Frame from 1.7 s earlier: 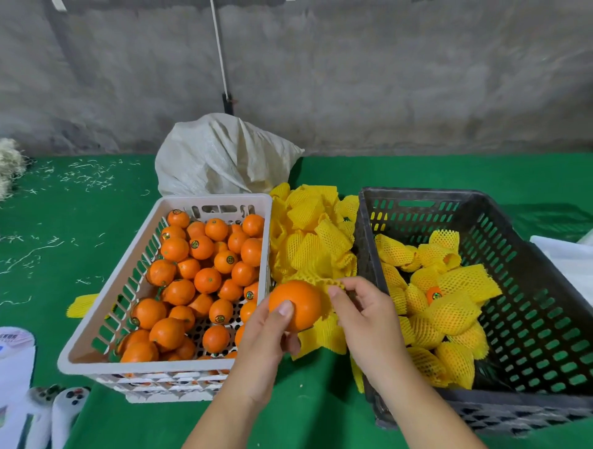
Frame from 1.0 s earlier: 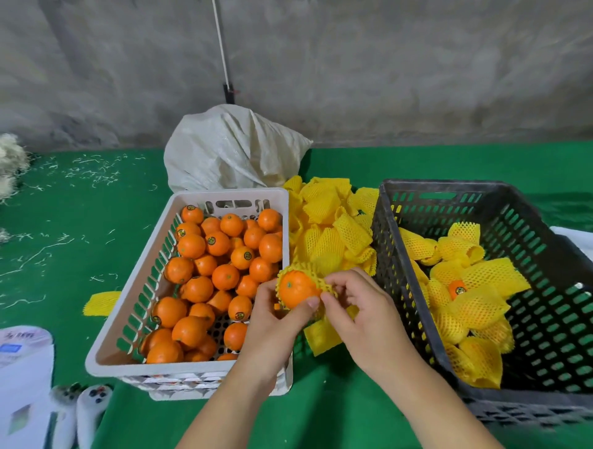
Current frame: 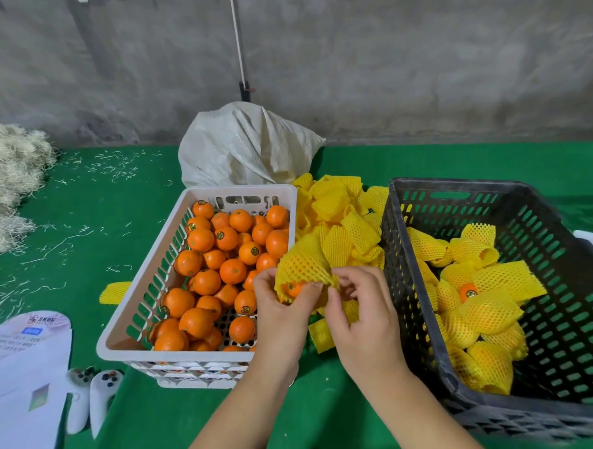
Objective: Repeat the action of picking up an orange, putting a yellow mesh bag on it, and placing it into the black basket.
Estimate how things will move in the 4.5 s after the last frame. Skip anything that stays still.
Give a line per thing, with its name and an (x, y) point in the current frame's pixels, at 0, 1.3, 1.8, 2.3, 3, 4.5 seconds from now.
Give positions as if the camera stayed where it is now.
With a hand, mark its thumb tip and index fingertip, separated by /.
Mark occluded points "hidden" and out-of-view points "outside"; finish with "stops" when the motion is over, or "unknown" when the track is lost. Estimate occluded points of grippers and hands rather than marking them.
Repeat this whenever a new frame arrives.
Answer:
orange: (302, 278) (325, 260) (466, 250) (441, 266) stops
yellow mesh sleeve: (304, 264) (326, 263) (466, 247) (441, 265) stops
orange: hidden hidden hidden hidden (275, 304) (316, 288)
yellow mesh sleeve: (326, 332) (326, 332) (326, 332) (326, 332) (318, 333) (331, 274)
left hand: (321, 288)/(292, 267) (333, 283)/(295, 234) (278, 297)/(263, 280) (263, 343)/(276, 306) (269, 332)/(279, 299) (329, 293)/(299, 263)
right hand: (332, 288)/(331, 267) (345, 270)/(350, 245) (431, 253)/(459, 255) (335, 347)/(332, 323) (341, 325)/(334, 317) (338, 284)/(341, 280)

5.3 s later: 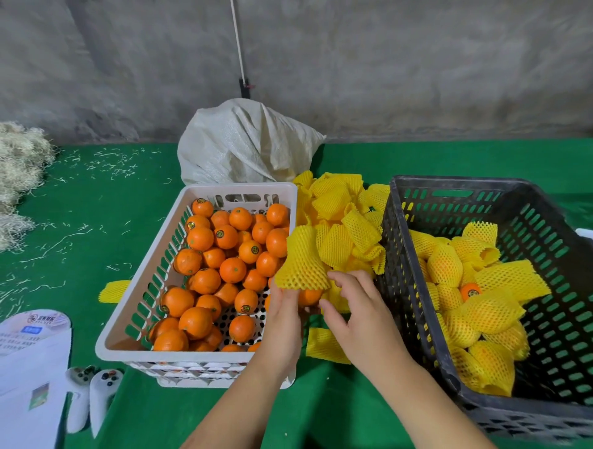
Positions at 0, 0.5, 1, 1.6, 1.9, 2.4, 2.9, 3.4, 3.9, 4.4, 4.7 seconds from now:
orange: (306, 289) (320, 294) (306, 284) (302, 278) (318, 281) (437, 260) (470, 276) stops
yellow mesh sleeve: (302, 261) (317, 270) (306, 276) (302, 272) (318, 277) (435, 257) (470, 275) stops
orange: hidden hidden hidden hidden (275, 303) (275, 303) (275, 303) (275, 303) (275, 303) (270, 297) (295, 283)
yellow mesh sleeve: (328, 345) (328, 345) (328, 345) (328, 345) (328, 345) (328, 345) (328, 345) (326, 322) (341, 320) (340, 315) (347, 285)
left hand: (300, 276)/(301, 257) (337, 303)/(317, 268) (319, 299)/(300, 265) (319, 294)/(296, 261) (325, 299)/(300, 258) (306, 280)/(302, 256) (267, 330)/(269, 328) (267, 341)/(262, 340) (273, 346)/(271, 337) (282, 304)/(265, 295) (311, 288)/(292, 267)
right hand: (325, 300)/(329, 272) (342, 281)/(335, 264) (329, 298)/(324, 275) (317, 292)/(328, 271) (299, 313)/(323, 261) (416, 257)/(411, 259) (332, 336)/(326, 313) (328, 356)/(326, 330) (334, 330)/(338, 312) (333, 316)/(334, 304) (337, 298)/(354, 281)

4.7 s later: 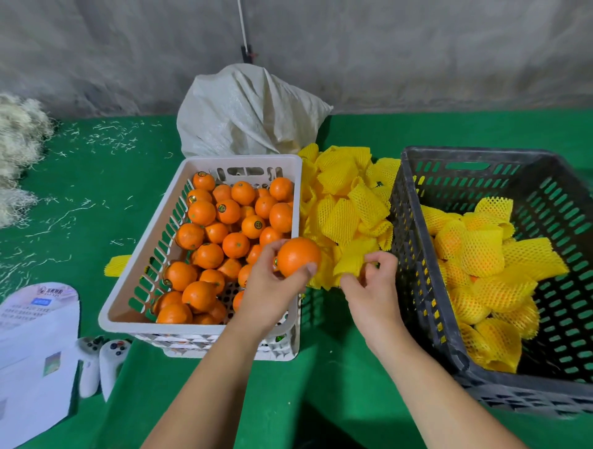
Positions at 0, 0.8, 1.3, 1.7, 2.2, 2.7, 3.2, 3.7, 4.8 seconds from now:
orange: (298, 257) (329, 281) (313, 278) (319, 270) (311, 275) (318, 276) (304, 266) (310, 270) (303, 266)
yellow mesh sleeve: (353, 260) (350, 260) (341, 273) (343, 264) (322, 238) (325, 234) (314, 235) (317, 244) (310, 245)
left hand: (315, 263)/(295, 241) (329, 279)/(334, 265) (306, 275)/(318, 265) (327, 274)/(315, 248) (338, 284)/(313, 250) (340, 292)/(315, 240) (317, 288)/(298, 239) (329, 272)/(305, 254) (317, 267)/(294, 242)
right hand: (342, 273)/(360, 256) (345, 270)/(339, 255) (339, 260)/(338, 248) (352, 257)/(345, 250) (332, 262)/(336, 237) (345, 259)/(337, 252) (320, 276)/(318, 253) (333, 266)/(331, 254) (324, 272)/(328, 252)

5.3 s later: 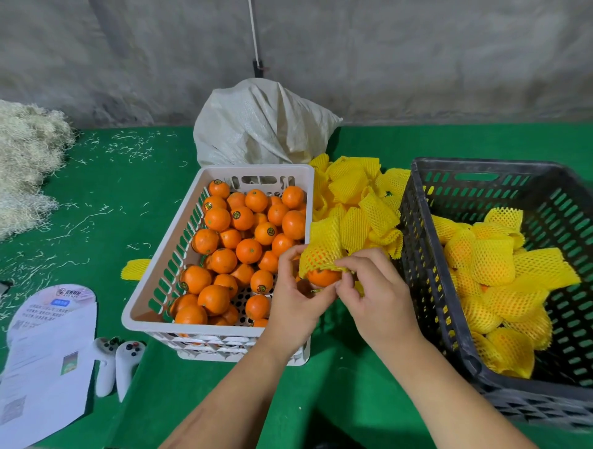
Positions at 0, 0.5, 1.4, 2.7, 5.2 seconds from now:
orange: (322, 267) (318, 268) (306, 261) (499, 264) hidden
yellow mesh sleeve: (322, 247) (317, 255) (310, 252) (500, 259) hidden
bunch of yellow mesh sleeves: (356, 206) (356, 206) (356, 206) (356, 206) (353, 253)
left hand: (338, 277)/(311, 247) (338, 279)/(311, 242) (318, 267)/(299, 242) (365, 297)/(362, 267) unknown
right hand: (348, 269)/(343, 260) (344, 270)/(332, 243) (342, 277)/(334, 261) (474, 270)/(549, 233) (353, 236)/(360, 234)

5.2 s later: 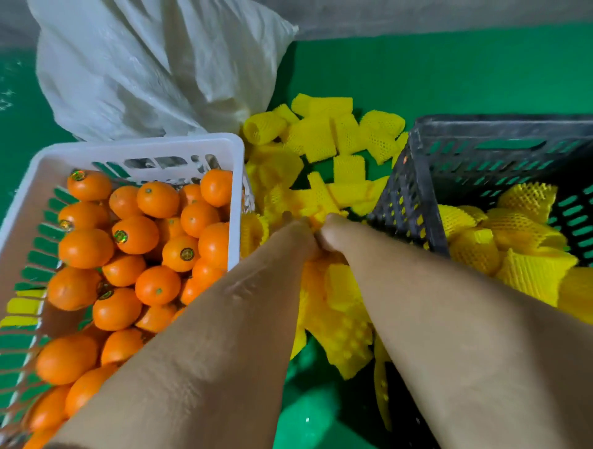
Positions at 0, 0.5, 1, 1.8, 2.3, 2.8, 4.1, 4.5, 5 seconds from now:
orange: (216, 245) (216, 245) (216, 245) (216, 245) (217, 248) (219, 251) (288, 392) (262, 378) (277, 346)
yellow mesh sleeve: hidden hidden hidden (256, 366) (256, 366) (279, 326) (309, 311) (269, 321) (271, 297)
bunch of yellow mesh sleeves: (320, 259) (316, 298) (311, 362) hidden hidden hidden hidden hidden hidden

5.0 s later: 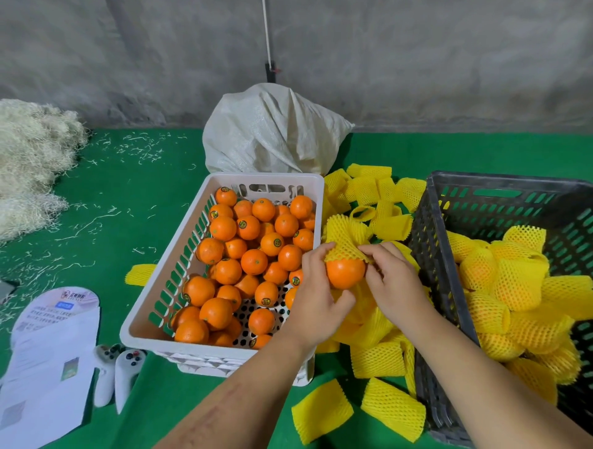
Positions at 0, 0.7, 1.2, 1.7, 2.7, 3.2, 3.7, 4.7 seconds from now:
orange: (345, 269) (353, 265) (335, 259) (329, 252) (432, 239) (486, 233) stops
yellow mesh sleeve: (346, 238) (353, 238) (336, 246) (334, 246) (502, 265) (486, 231) stops
orange: (262, 343) (262, 343) (262, 343) (262, 343) (262, 343) (273, 335) (282, 328) (344, 298)
yellow mesh sleeve: hidden hidden hidden hidden (376, 325) (376, 325) (362, 312) (372, 278)
left hand: (353, 289)/(334, 246) (373, 282)/(337, 235) (358, 269)/(321, 241) (338, 272)/(313, 236) (293, 312)/(292, 288) unknown
right hand: (370, 265)/(358, 246) (380, 256)/(367, 239) (364, 267)/(357, 247) (349, 277)/(353, 254) (440, 276)/(518, 250) (377, 321)/(378, 301) (353, 298)/(346, 286) (367, 270)/(374, 275)

